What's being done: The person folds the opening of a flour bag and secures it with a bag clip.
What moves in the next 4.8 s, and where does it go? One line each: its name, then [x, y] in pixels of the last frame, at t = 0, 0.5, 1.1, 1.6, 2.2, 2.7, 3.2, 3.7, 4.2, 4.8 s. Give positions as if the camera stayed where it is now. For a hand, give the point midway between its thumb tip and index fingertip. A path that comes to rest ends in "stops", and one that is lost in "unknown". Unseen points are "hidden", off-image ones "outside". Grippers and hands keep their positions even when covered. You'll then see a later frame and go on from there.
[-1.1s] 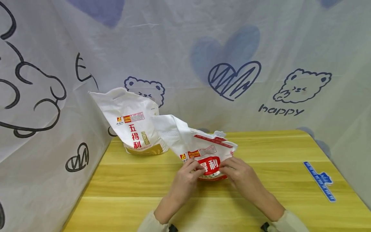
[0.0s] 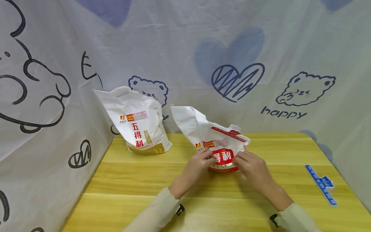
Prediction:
white and red flour bag: [217, 140] [230, 133] [247, 129] [255, 128] [265, 125] [270, 124] stops
left hand: [212, 158] [223, 152] [240, 149] [247, 147] [257, 144] [262, 145] [261, 146] [260, 148] [255, 148] [237, 147]
right hand: [232, 161] [244, 156] [259, 151] [267, 150] [277, 148] [282, 146] [282, 146] [282, 146] [280, 146] [271, 142]

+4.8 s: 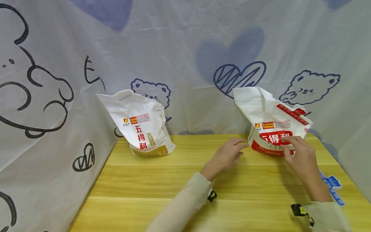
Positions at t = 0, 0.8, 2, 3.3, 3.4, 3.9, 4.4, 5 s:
left hand: [241, 147] [205, 143] [154, 143] [138, 141] [139, 141] [141, 142] stops
right hand: [276, 141] [250, 141] [198, 142] [152, 143] stops

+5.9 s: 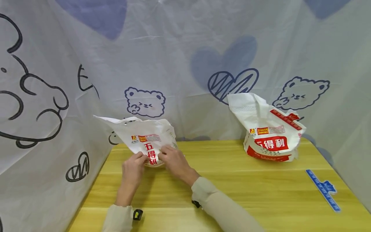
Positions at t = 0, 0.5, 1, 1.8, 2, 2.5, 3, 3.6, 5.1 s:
white and gold flour bag: [146, 141] [158, 144] [167, 147] [188, 155] [194, 157] [207, 159] [210, 159] [211, 160] [212, 156]
left hand: [148, 157] [159, 160] [168, 164] [186, 172] [191, 174] [205, 175] [208, 176] [208, 178] [208, 156]
right hand: [162, 155] [173, 159] [183, 163] [200, 172] [207, 175] [218, 179] [222, 180] [225, 180] [238, 154]

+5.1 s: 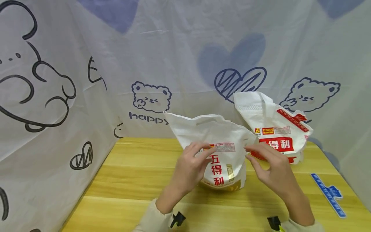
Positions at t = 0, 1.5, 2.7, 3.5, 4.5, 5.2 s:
left hand: [212, 152] [215, 117] [218, 126] [217, 123] stops
right hand: [242, 152] [249, 140] [241, 144] [242, 145] [258, 146] [304, 150]

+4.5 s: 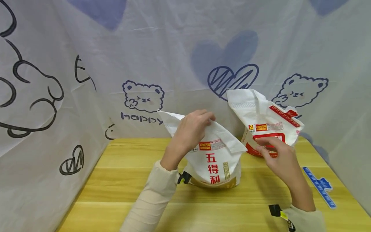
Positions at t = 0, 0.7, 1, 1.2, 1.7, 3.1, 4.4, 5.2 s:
blue bag clip: [321, 186] [321, 186] [321, 186] [321, 186] [321, 186] [321, 184] [331, 167] [319, 154]
right hand: [252, 143] [296, 145] [305, 150] [309, 155] [312, 167] [319, 176] [333, 160] [321, 150]

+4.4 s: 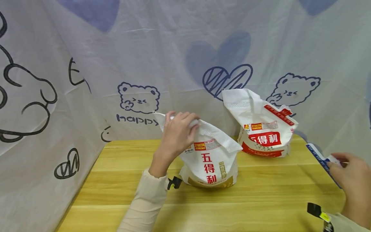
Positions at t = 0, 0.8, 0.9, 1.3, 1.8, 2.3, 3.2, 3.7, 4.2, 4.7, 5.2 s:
blue bag clip: [324, 164] [311, 152] [309, 148] [298, 142] [277, 140] [272, 133] [260, 128] [253, 128] [244, 128] [239, 130] [236, 131]
right hand: [326, 158] [314, 147] [311, 145] [303, 139] [281, 136] [274, 129] [263, 123] [257, 122] [248, 122] [242, 124] [239, 124]

